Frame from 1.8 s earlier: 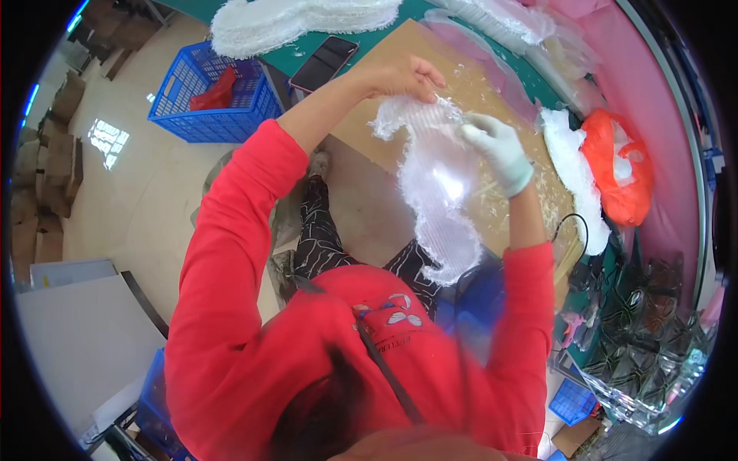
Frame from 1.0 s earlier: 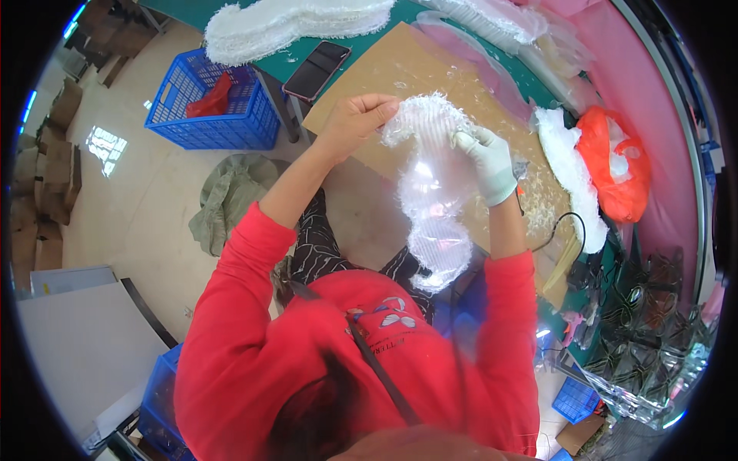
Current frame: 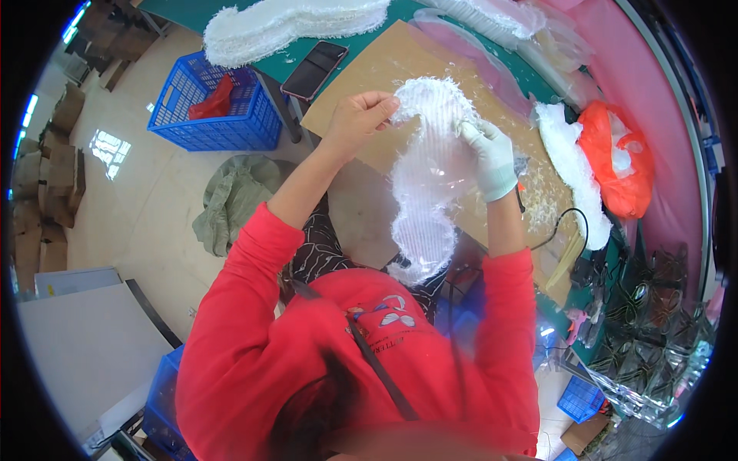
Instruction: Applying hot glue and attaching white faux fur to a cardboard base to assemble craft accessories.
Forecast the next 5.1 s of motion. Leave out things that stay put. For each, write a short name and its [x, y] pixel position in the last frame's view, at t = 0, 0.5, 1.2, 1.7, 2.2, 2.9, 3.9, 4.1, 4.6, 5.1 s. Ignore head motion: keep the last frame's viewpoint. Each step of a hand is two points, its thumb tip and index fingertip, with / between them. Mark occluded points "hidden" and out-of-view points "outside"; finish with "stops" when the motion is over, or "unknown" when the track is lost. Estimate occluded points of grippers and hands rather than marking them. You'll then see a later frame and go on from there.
white fur mustache with clear plastic backing: [429, 190] [422, 157] [415, 154] [391, 140] [372, 126] [352, 79] [297, 18] [297, 14] [305, 6] [305, 6]
left hand: [395, 103]/[401, 105] [416, 96]/[412, 97] [334, 214]/[352, 221] [303, 181]/[301, 177] [275, 172]/[275, 167] [244, 107]/[247, 103] [230, 34]/[223, 43] [233, 39]/[221, 45] [388, 115]/[389, 115] [415, 118]/[410, 114]
right hand: [463, 128]/[457, 123] [467, 123]/[461, 121] [502, 121]/[493, 111] [513, 132]/[504, 123] [493, 122]/[483, 116] [460, 76]/[459, 76] outside [407, 4]/[417, 7] [520, 266]/[513, 271] [406, 319]/[407, 314]

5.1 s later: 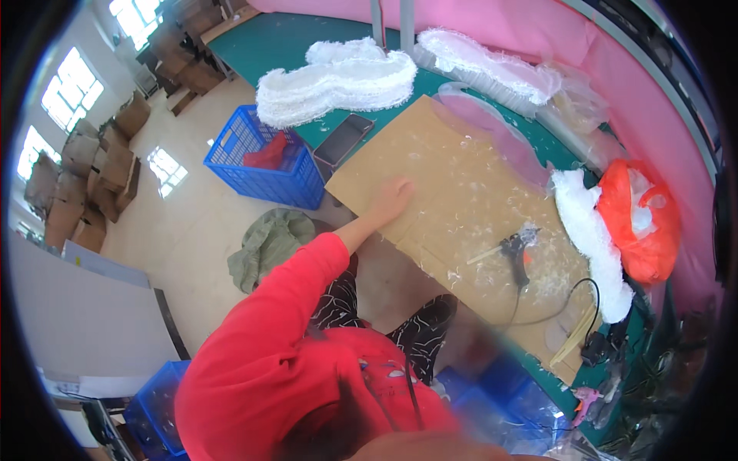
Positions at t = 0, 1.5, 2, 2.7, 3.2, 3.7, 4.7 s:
black hot glue gun with orange trigger: [515, 251] [515, 251] [515, 251] [515, 251] [515, 251] [515, 251] [535, 273]
left hand: [408, 187]/[405, 184] [397, 208]/[402, 198] [400, 208]/[405, 198] [403, 197]/[399, 199] [410, 192]/[397, 194] [414, 190]/[400, 190] [413, 186]/[401, 186]

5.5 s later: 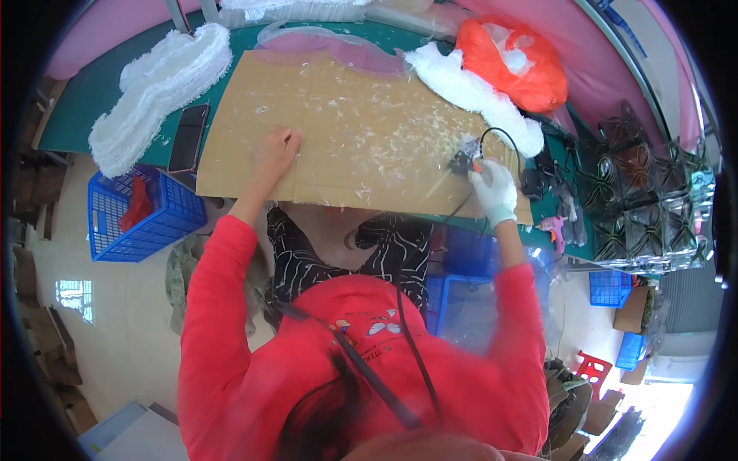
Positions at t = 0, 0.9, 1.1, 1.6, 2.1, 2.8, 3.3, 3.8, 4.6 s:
floppy white faux fur mustache cutout: [482, 96] [476, 98] [480, 97] [467, 52] [424, 47] [341, 55] [272, 87] [258, 98] [309, 132]
left hand: [298, 133]/[287, 141] [298, 139]/[286, 150] [300, 139]/[290, 149] [299, 136]/[289, 145] [379, 67]/[352, 28] outside outside [183, 30]/[189, 24] [218, 176]/[219, 166]
right hand: [473, 174]/[481, 162] [436, 74]/[447, 58] [448, 66]/[460, 54] [481, 19]/[485, 21] outside [416, 44]/[418, 32] [353, 146]/[352, 111] [375, 101]/[376, 95] [403, 109]/[406, 92]

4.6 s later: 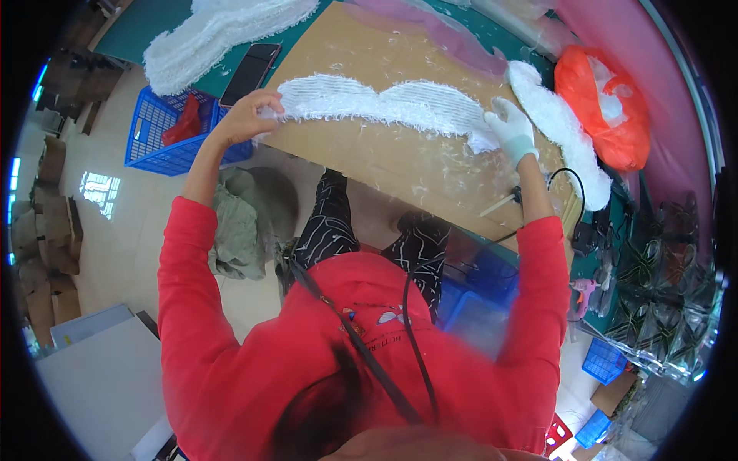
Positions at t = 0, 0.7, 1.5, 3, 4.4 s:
floppy white faux fur mustache cutout: [381, 106] [381, 104] [409, 62] [356, 129] [404, 134]
left hand: [271, 123]/[275, 113] [294, 95]/[290, 86] [284, 29]/[286, 23] [373, 201]/[378, 199] [323, 58]/[318, 44]
right hand: [485, 113]/[492, 96] [466, 101]/[470, 97] [529, 97]/[528, 94] [380, 196]/[386, 160] [491, 194]/[491, 185]

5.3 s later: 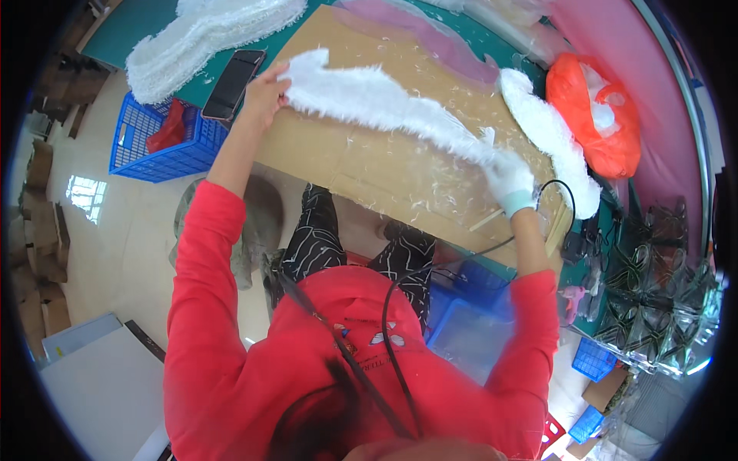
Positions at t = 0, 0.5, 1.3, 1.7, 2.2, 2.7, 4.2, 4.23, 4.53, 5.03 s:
floppy white faux fur mustache cutout: [404, 112] [401, 120] [403, 121] [401, 124] [406, 127] [404, 125] [404, 121] stops
left hand: [288, 77]/[288, 62] [282, 97]/[281, 86] [371, 114]/[376, 98] [443, 126]/[452, 108] [436, 123]/[439, 114] [441, 123]/[446, 107] [460, 160]/[460, 159] [460, 165]/[461, 163] [462, 185]/[466, 174] [280, 100]/[267, 95]
right hand: [488, 164]/[490, 157] [500, 168]/[500, 157] [498, 163]/[498, 150] [480, 136]/[483, 120] [513, 149]/[511, 149] [504, 149]/[512, 142] [504, 139]/[508, 135] [508, 142]/[514, 137] [504, 136]/[506, 138] [499, 151]/[504, 148]

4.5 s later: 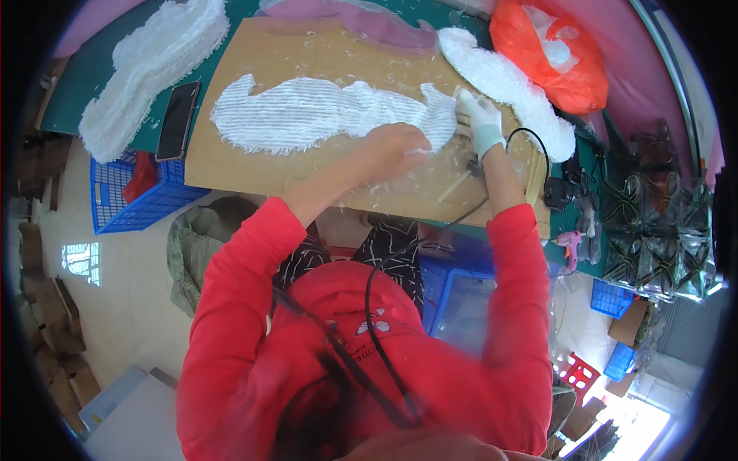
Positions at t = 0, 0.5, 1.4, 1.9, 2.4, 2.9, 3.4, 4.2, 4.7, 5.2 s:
floppy white faux fur mustache cutout: [344, 109] [346, 111] [364, 108] [360, 103] [362, 95] stops
left hand: [420, 159]/[423, 146] [227, 121]/[214, 119] [238, 96]/[222, 96] [251, 69]/[250, 71] [243, 87]/[236, 79] [244, 89]/[232, 75] [255, 67]/[245, 71] [267, 71]/[271, 49] [249, 61]/[238, 43] [278, 68]/[277, 51]
right hand: [458, 97]/[463, 99] [458, 114]/[463, 110] [472, 121]/[480, 116] [475, 116]/[482, 112] [476, 114]/[486, 105] [380, 93]/[380, 76] [293, 129]/[288, 120] stops

